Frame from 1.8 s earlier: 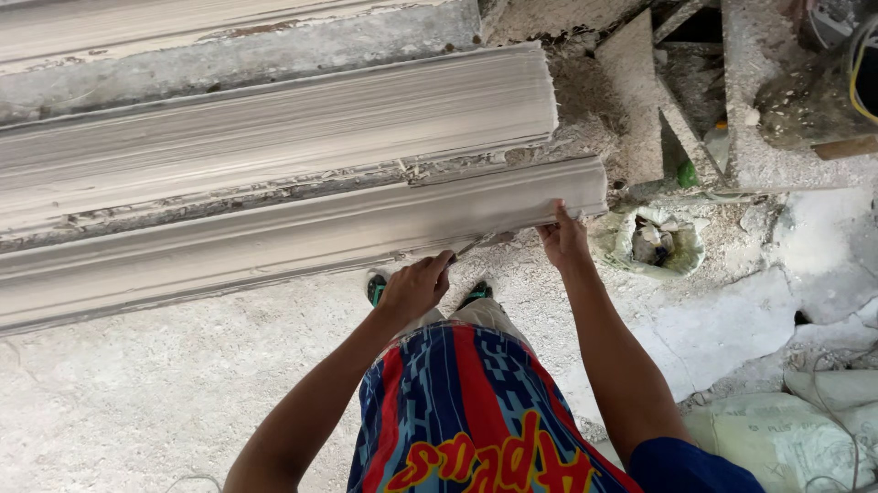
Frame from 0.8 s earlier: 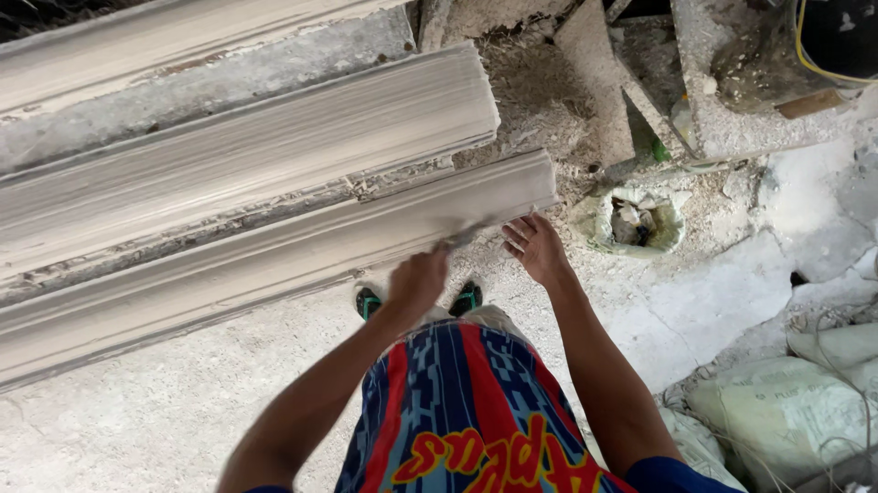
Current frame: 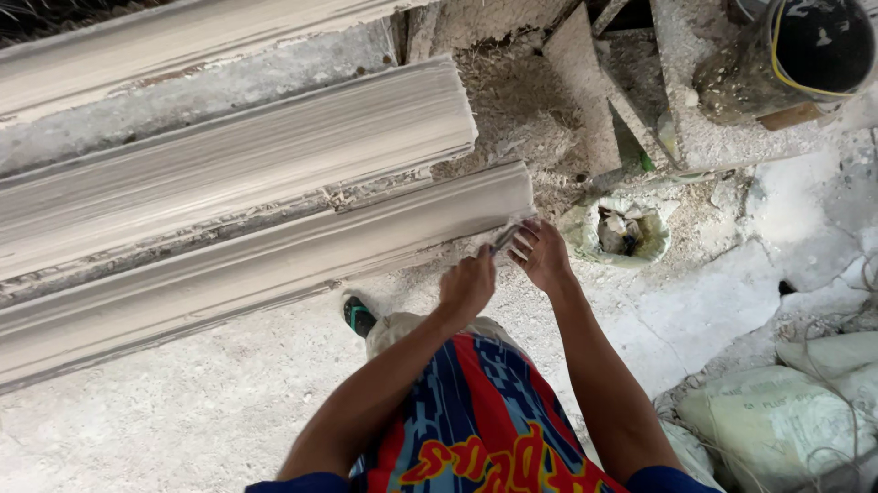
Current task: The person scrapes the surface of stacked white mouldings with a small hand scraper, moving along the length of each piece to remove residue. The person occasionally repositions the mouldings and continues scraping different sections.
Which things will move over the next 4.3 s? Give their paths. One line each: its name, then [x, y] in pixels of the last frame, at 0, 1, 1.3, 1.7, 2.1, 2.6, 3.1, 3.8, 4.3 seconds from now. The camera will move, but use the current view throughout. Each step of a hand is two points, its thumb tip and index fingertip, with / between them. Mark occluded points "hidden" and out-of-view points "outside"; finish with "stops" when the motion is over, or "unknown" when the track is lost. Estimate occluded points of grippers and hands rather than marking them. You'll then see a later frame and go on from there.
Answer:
small metal hand scraper with purple handle: [498, 242] [379, 309] [320, 326] [328, 313] [343, 312] [340, 299] [393, 274] [427, 289] [311, 300]
left hand: [483, 259]/[477, 252] [367, 336]/[367, 317] [304, 358]/[312, 337] [304, 337]/[317, 321] [324, 332]/[330, 319] [343, 310]/[353, 296] [375, 290]/[390, 278] [413, 315]/[419, 298] [298, 318]/[303, 312]
right hand: [543, 213]/[519, 214] [504, 207]/[501, 207] [510, 206]/[507, 204] [510, 210]/[508, 207] [507, 209]/[502, 207] [505, 205]/[502, 204] [504, 203]/[499, 205] [506, 207]/[502, 206] [500, 211]/[494, 211]

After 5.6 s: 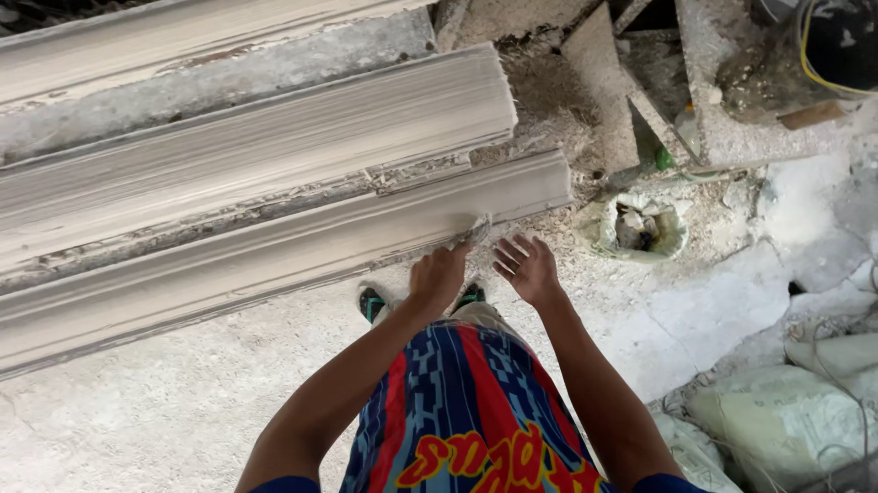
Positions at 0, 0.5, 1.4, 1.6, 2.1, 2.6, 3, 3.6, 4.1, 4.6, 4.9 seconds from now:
small metal hand scraper with purple handle: [471, 238] [528, 225] [532, 226] [560, 222] [529, 227] [567, 218] [473, 239] [432, 265] [355, 283] [394, 255] [406, 238]
left hand: [461, 257]/[472, 245] [523, 239]/[530, 231] [527, 239]/[537, 223] [549, 235]/[556, 221] [531, 239]/[540, 229] [554, 229]/[561, 219] [465, 257]/[473, 248] [438, 286]/[421, 259] [391, 319]/[349, 298] [455, 258]/[400, 272] [462, 229]/[412, 256]
right hand: [535, 235]/[510, 232] [578, 228]/[559, 225] [577, 224]/[566, 220] [580, 233]/[572, 225] [579, 235]/[576, 226] [574, 236]/[567, 235] [556, 244]/[547, 252] [581, 207]/[585, 214] [382, 266]/[382, 272] [388, 262]/[403, 256] [400, 245]/[419, 234]

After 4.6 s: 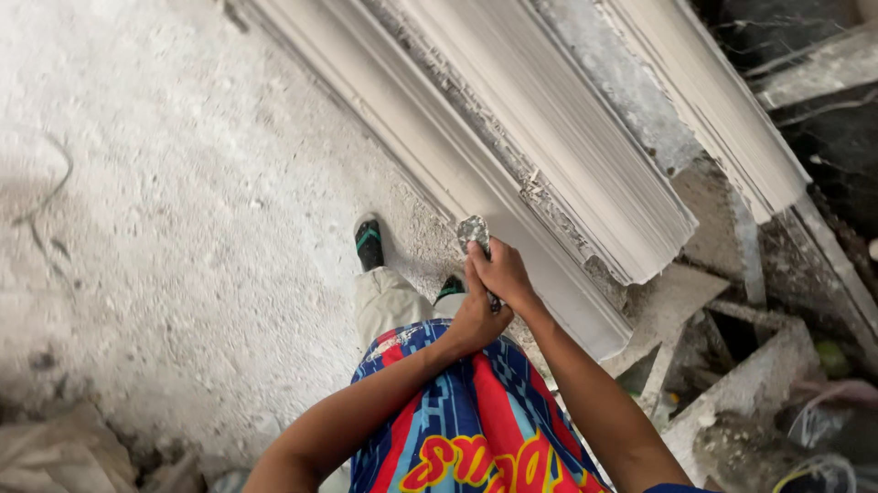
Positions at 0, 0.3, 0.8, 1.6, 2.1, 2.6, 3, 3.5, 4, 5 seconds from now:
small metal hand scraper with purple handle: [479, 246] [495, 247] [488, 232] [485, 222] [482, 215] [480, 211] [468, 196] [454, 178] [367, 81] outside
left hand: [508, 306]/[464, 259] [532, 295]/[482, 260] [527, 276]/[475, 249] [528, 263]/[474, 237] [527, 255]/[475, 233] [523, 245]/[469, 224] [511, 231]/[458, 211] [496, 216]/[447, 196] [406, 120]/[360, 102] [325, 24]/[283, 13]
right hand: [471, 245]/[479, 254] [488, 245]/[503, 255] [480, 227]/[496, 236] [475, 215]/[491, 220] [475, 211]/[491, 216] [468, 204]/[486, 211] [456, 191]/[472, 199] [440, 172]/[458, 180] [346, 71]/[372, 85] outside/[302, 1]

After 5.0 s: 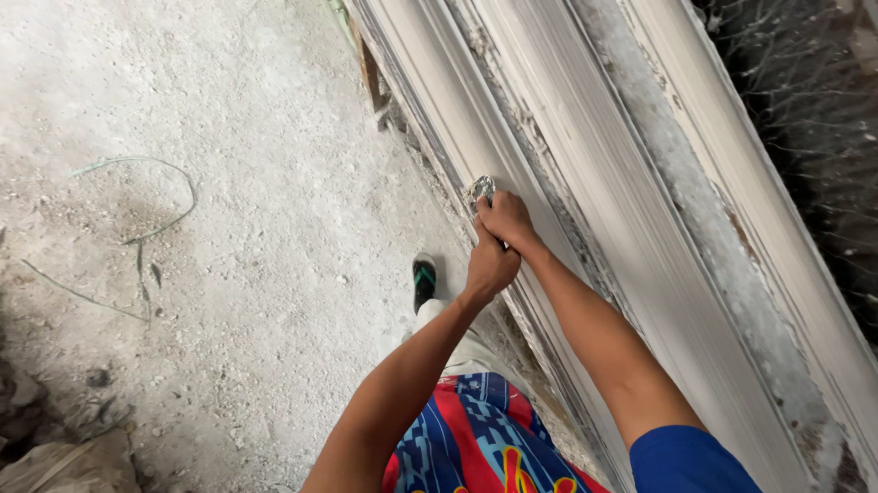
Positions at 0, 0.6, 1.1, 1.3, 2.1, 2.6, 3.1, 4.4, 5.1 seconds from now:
small metal hand scraper with purple handle: [484, 201] [424, 85] outside outside outside outside outside outside outside
left hand: [513, 242]/[472, 213] [453, 120]/[413, 102] outside outside outside outside outside outside outside
right hand: [474, 194]/[488, 205] [413, 77]/[429, 97] outside outside outside outside outside outside outside

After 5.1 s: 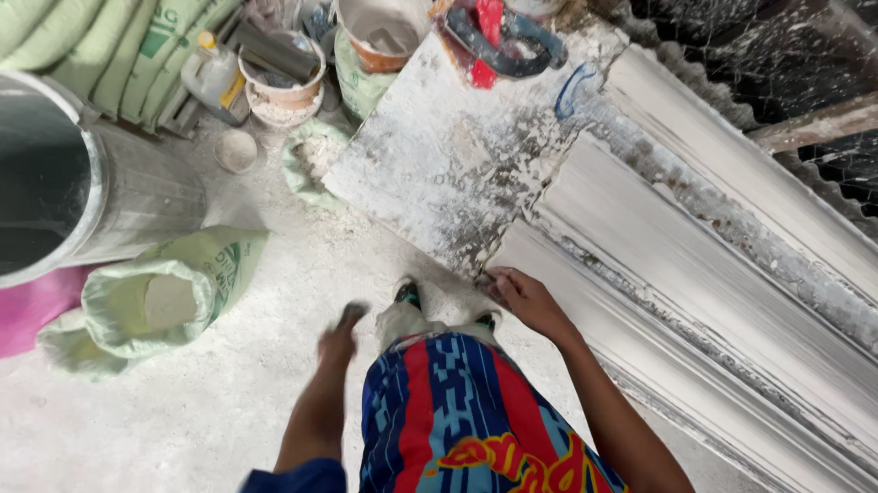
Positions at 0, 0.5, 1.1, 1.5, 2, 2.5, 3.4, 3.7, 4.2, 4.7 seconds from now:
small metal hand scraper with purple handle: [348, 320] [374, 303] [474, 286] [481, 277] [475, 277] [485, 278] [488, 275] [493, 265] [495, 272] [502, 255]
left hand: [353, 339]/[361, 299] [381, 312]/[373, 296] [456, 312]/[460, 288] [460, 308]/[461, 286] [460, 301]/[466, 275] [474, 308]/[475, 281] [473, 298]/[472, 278] [483, 276]/[479, 270] [479, 291]/[479, 277] [488, 278]/[487, 266]
right hand: [502, 279]/[492, 271] [479, 250]/[495, 251] [502, 255]/[497, 262] [498, 252]/[489, 252] [507, 250]/[493, 253] [503, 259]/[495, 263] [529, 261]/[533, 257] [530, 259]/[531, 251] [544, 264]/[543, 263] [535, 268]/[540, 263]

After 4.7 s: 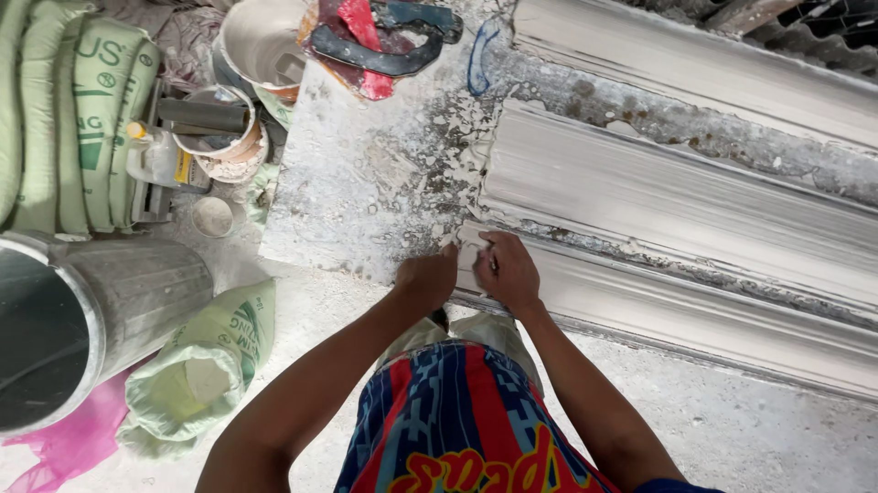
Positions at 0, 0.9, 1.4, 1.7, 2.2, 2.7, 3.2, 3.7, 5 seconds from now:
small metal hand scraper with purple handle: [451, 244] [465, 231] [474, 222] [530, 273] [597, 276] [568, 267] [512, 244] [542, 256] [486, 253]
left hand: [444, 274]/[441, 259] [452, 275]/[457, 245] [477, 218]/[473, 219] [517, 273]/[497, 258] [572, 282]/[566, 263] [537, 267]/[533, 258] [502, 257]/[500, 249] [512, 251]/[501, 247] [472, 256]/[495, 243]
right hand: [483, 251]/[487, 243] [490, 258]/[491, 251] [511, 280]/[531, 236] [548, 303]/[541, 262] [614, 289]/[599, 267] [573, 281]/[562, 259] [539, 264]/[528, 250] [545, 265]/[531, 243] [664, 343]/[735, 353]

